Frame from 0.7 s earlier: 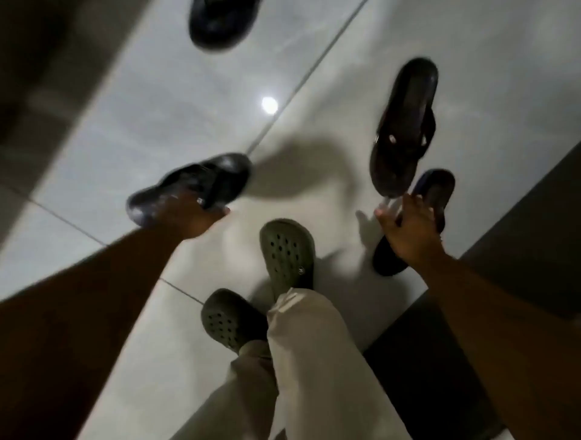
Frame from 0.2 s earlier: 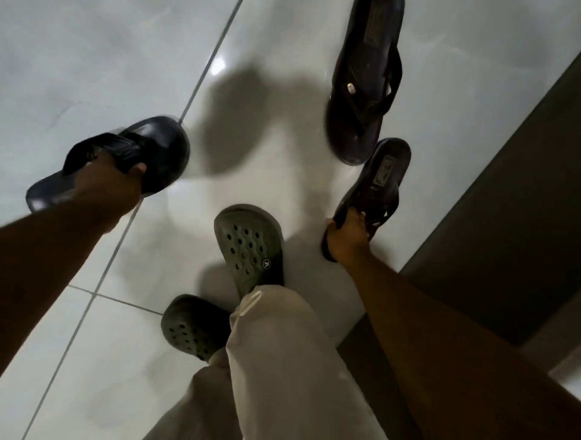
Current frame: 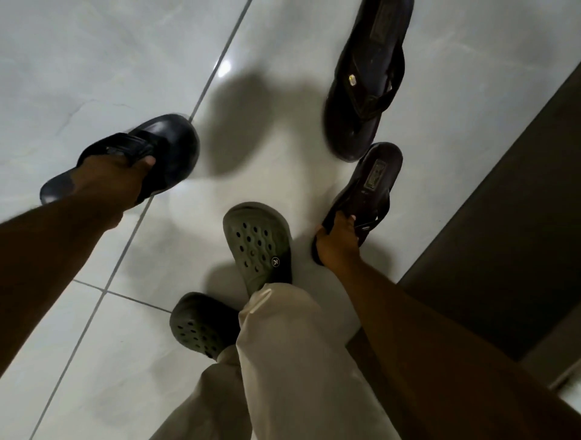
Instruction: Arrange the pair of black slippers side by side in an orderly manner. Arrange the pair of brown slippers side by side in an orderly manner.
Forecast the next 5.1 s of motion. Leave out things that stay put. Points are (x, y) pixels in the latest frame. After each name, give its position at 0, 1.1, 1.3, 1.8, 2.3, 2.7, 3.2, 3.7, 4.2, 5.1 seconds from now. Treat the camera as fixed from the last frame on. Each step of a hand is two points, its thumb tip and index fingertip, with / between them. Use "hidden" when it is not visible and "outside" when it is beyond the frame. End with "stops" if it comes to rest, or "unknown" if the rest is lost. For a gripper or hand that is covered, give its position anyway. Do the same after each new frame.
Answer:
black flip-flop slipper: (123, 163) (5, 207) (7, 190) (7, 170) outside outside outside outside outside outside
black flip-flop slipper: outside outside outside outside outside outside (54, 47) (61, 139) (45, 170) (51, 150)
brown flip-flop slipper: (361, 201) (134, 68) (135, 70) (184, 51) outside outside outside outside outside outside
brown flip-flop slipper: (368, 71) (368, 71) (368, 71) (368, 71) (368, 71) (368, 71) (368, 71) (368, 71) (368, 71) (378, 15)
left hand: (152, 157)/(141, 163) (98, 212)/(78, 203) (98, 175)/(69, 182) (99, 182)/(73, 178) (96, 178)/(68, 166) (98, 177)/(50, 157) (84, 229)/(39, 196) (95, 231)/(80, 204) (90, 235)/(57, 201) (266, 45)/outside
right hand: (318, 224)/(335, 210) (159, 121)/(155, 86) (163, 69)/(163, 54) (200, 91)/(195, 54) outside outside (129, 171)/(103, 128) (108, 178)/(74, 127) (96, 189)/(54, 138) (341, 51)/(380, 16)

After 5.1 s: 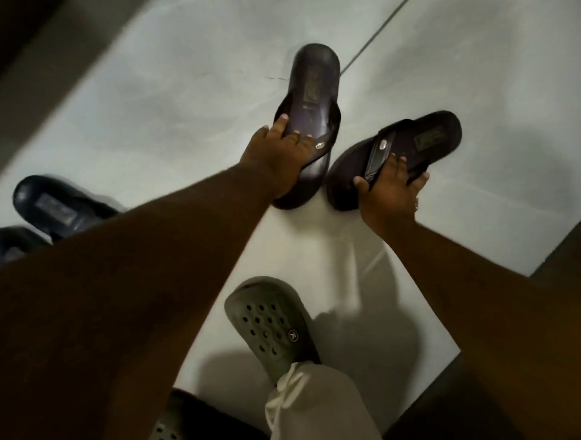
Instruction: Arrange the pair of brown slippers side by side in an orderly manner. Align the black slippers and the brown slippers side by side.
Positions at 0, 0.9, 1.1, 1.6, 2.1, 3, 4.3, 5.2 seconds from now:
black flip-flop slipper: (20, 247) (20, 247) (20, 247) (20, 247) (20, 247) (20, 247) outside hidden
black flip-flop slipper: (73, 213) (73, 213) (73, 213) (73, 213) (73, 213) (73, 213) outside outside
brown flip-flop slipper: (307, 125) (213, 193) (216, 198) (230, 193) (271, 130) (169, 108) hidden (224, 75)
brown flip-flop slipper: (395, 159) (193, 32) (188, 29) (175, 28) (148, 117) (103, 151) (33, 225) (179, 110)
left hand: (294, 168)/(308, 130) (233, 227)/(217, 190) (183, 131)/(169, 85) (192, 62)/(174, 34) (193, 165)/(170, 148) (133, 190)/(97, 156) (1, 406)/outside (230, 150)/(201, 110)
right hand: (360, 178)/(396, 156) (200, 82)/(210, 23) (214, 161)/(226, 121) (229, 216)/(240, 167) (267, 145)/(281, 104) (109, 147)/(109, 100) (13, 366)/outside (253, 115)/(251, 88)

